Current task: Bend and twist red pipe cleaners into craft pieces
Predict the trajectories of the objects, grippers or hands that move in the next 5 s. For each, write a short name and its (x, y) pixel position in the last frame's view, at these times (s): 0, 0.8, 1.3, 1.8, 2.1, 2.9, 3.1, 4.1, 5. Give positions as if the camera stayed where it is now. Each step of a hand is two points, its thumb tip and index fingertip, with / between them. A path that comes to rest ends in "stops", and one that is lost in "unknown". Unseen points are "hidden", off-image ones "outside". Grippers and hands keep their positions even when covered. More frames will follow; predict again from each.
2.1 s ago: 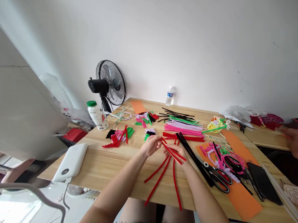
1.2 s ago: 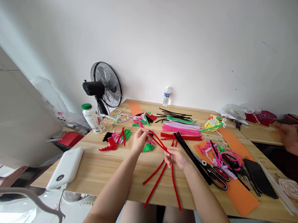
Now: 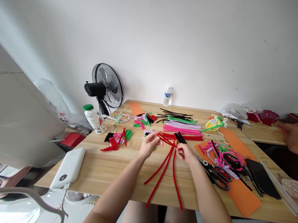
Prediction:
folded red pipe cleaner: (167, 141) (167, 142) (167, 144) (214, 134) (200, 132) (150, 140) (160, 125) (165, 155) (181, 167)
left hand: (160, 138)/(161, 133) (160, 138)/(160, 134) (160, 138)/(158, 137) (157, 135)/(155, 133) (151, 136)/(151, 136) (169, 159)/(172, 160) (167, 155)/(171, 157) (161, 139)/(160, 138) (170, 154)/(176, 155)
right hand: (178, 146)/(179, 150) (177, 148)/(178, 151) (177, 149)/(178, 152) (203, 139)/(200, 140) (194, 138)/(192, 142) (154, 145)/(161, 148) (161, 128)/(161, 134) (175, 155)/(171, 157) (172, 155)/(173, 156)

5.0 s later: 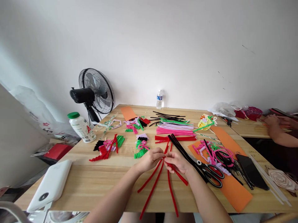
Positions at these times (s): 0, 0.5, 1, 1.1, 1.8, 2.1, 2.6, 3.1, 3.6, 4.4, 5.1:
folded red pipe cleaner: (174, 169) (175, 166) (171, 164) (167, 159) (178, 166) (174, 166) (173, 167) (164, 158) (176, 146) (171, 151) (170, 151)
left hand: (163, 157)/(168, 157) (163, 160)/(167, 160) (161, 159)/(164, 161) (161, 160)/(162, 162) (164, 161)/(167, 161) (165, 162)/(162, 163) (164, 161)/(166, 161) (162, 159)/(158, 159) (162, 154)/(162, 156) (163, 157)/(166, 156) (165, 156)/(165, 156)
right hand: (165, 158)/(166, 159) (164, 159)/(166, 159) (163, 159)/(165, 159) (163, 159)/(165, 160) (167, 161)/(170, 161) (165, 161)/(166, 162) (166, 160)/(168, 162) (165, 157)/(162, 160) (168, 151)/(168, 151) (166, 153)/(168, 158) (166, 152)/(167, 156)

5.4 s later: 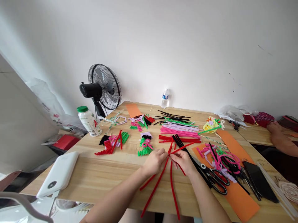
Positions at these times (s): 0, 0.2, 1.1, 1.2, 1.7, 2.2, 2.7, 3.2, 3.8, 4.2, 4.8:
left hand: (167, 157)/(167, 162) (169, 158)/(164, 162) (169, 158)/(166, 160) (170, 157)/(169, 158) (169, 157)/(166, 160) (170, 158)/(170, 156) (169, 158)/(169, 161) (170, 156)/(167, 162) (168, 155)/(166, 160) (168, 157)/(169, 158) (168, 156)/(169, 154)

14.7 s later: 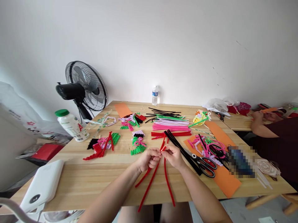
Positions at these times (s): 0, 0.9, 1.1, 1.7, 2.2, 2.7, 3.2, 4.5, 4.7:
folded red pipe cleaner: (161, 152) (161, 149) (161, 150) (161, 150) (162, 149) (161, 152) (153, 162) (161, 150) (153, 159)

